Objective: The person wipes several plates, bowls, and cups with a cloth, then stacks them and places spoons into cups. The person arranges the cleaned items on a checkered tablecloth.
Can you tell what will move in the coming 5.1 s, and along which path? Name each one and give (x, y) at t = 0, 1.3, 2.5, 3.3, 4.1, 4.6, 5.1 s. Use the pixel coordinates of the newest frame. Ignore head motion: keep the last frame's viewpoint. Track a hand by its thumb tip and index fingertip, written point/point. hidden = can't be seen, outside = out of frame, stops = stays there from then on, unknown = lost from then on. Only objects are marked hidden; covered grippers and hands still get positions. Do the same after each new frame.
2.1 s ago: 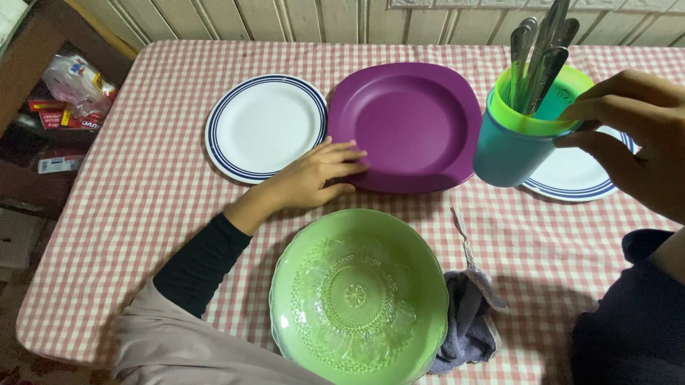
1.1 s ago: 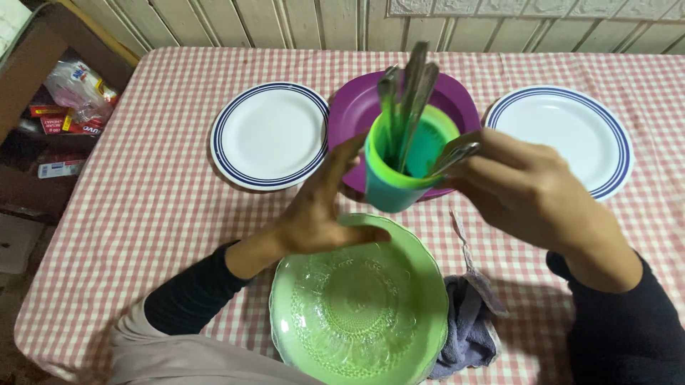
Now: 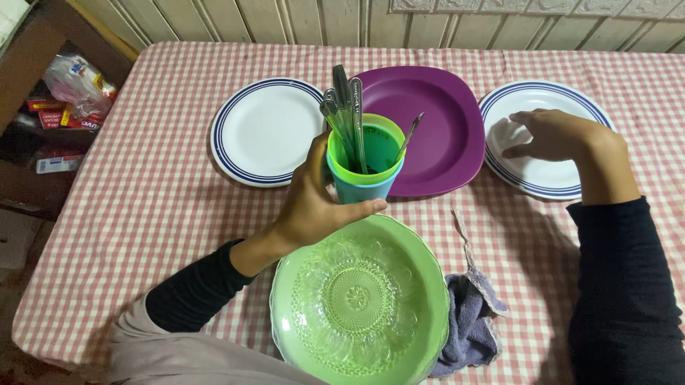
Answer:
blue plastic cup: (363, 182) (353, 185) (337, 30) (332, 47) stops
lime green plastic cup: (366, 153) (389, 169) (513, 16) (508, 41) stops
bunch of metal spoons: (348, 120) (570, 155) (576, 47) (606, 41) (412, 153) (402, 155) (386, 151)
left hand: (382, 207)/(345, 131) (385, 218)/(362, 128) (352, 55)/(322, 16) (343, 19)/outside (412, 161)/(420, 170) (423, 167)/(429, 159) (405, 147)/(403, 133)
right hand: (504, 154)/(505, 120) (567, 90)/(576, 119) (542, 14)/(559, 31) outside (413, 201)/(413, 201) (412, 208)/(408, 209) (450, 153)/(445, 131)

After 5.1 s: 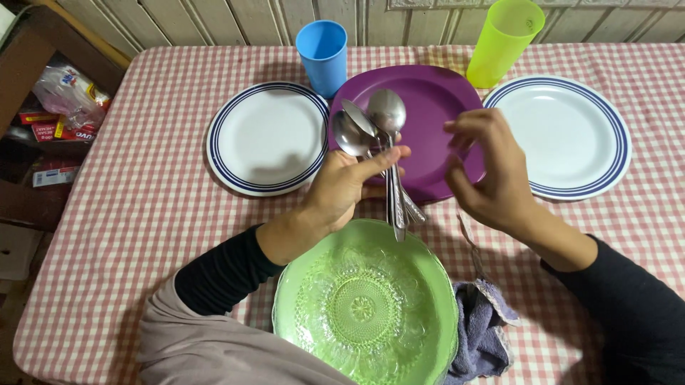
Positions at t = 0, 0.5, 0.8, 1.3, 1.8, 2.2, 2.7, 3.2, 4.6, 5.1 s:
bunch of metal spoons: (383, 155) (398, 185) (388, 166) (393, 167) (396, 171) (406, 200) (357, 129) (347, 104) (241, 84) (232, 96)
small metal spoon: hidden (435, 179) (561, 136) (564, 154) (555, 149) stops
small metal spoon: hidden hidden hidden hidden hidden (432, 179) (462, 163) (404, 149) (361, 155) (361, 155)
metal spoon: hidden hidden hidden hidden hidden hidden hidden hidden (383, 120) (288, 148)
left hand: (403, 150)/(400, 136) (425, 181)/(420, 165) (404, 166)/(407, 159) (407, 170)/(411, 159) (413, 176)/(413, 163) (431, 204)/(419, 190) (382, 136)/(380, 115) (368, 105)/(366, 84) (254, 35)/(238, 36) unknown
right hand: (449, 154)/(442, 132) (438, 150)/(432, 141) (526, 108)/(538, 98) (539, 134)/(551, 145) (532, 127)/(577, 133) (434, 171)/(441, 177) (439, 115)/(457, 137) (406, 125)/(413, 108) (384, 41)/(375, 42) (287, 125)/(282, 134)

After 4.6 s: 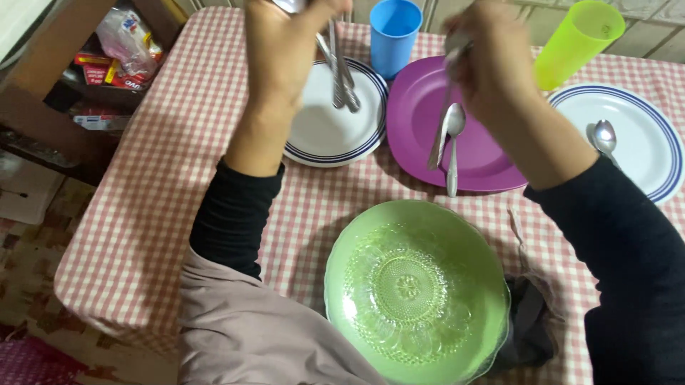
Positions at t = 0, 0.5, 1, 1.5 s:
bunch of metal spoons: (326, 45) (317, 55) (308, 65) (312, 66)
metal spoon: (445, 107) (333, 127) (330, 135) (328, 132)
right hand: (464, 27)/(454, 27) (335, 104)/(329, 112) (331, 101)/(338, 103) (325, 105)/(337, 103)

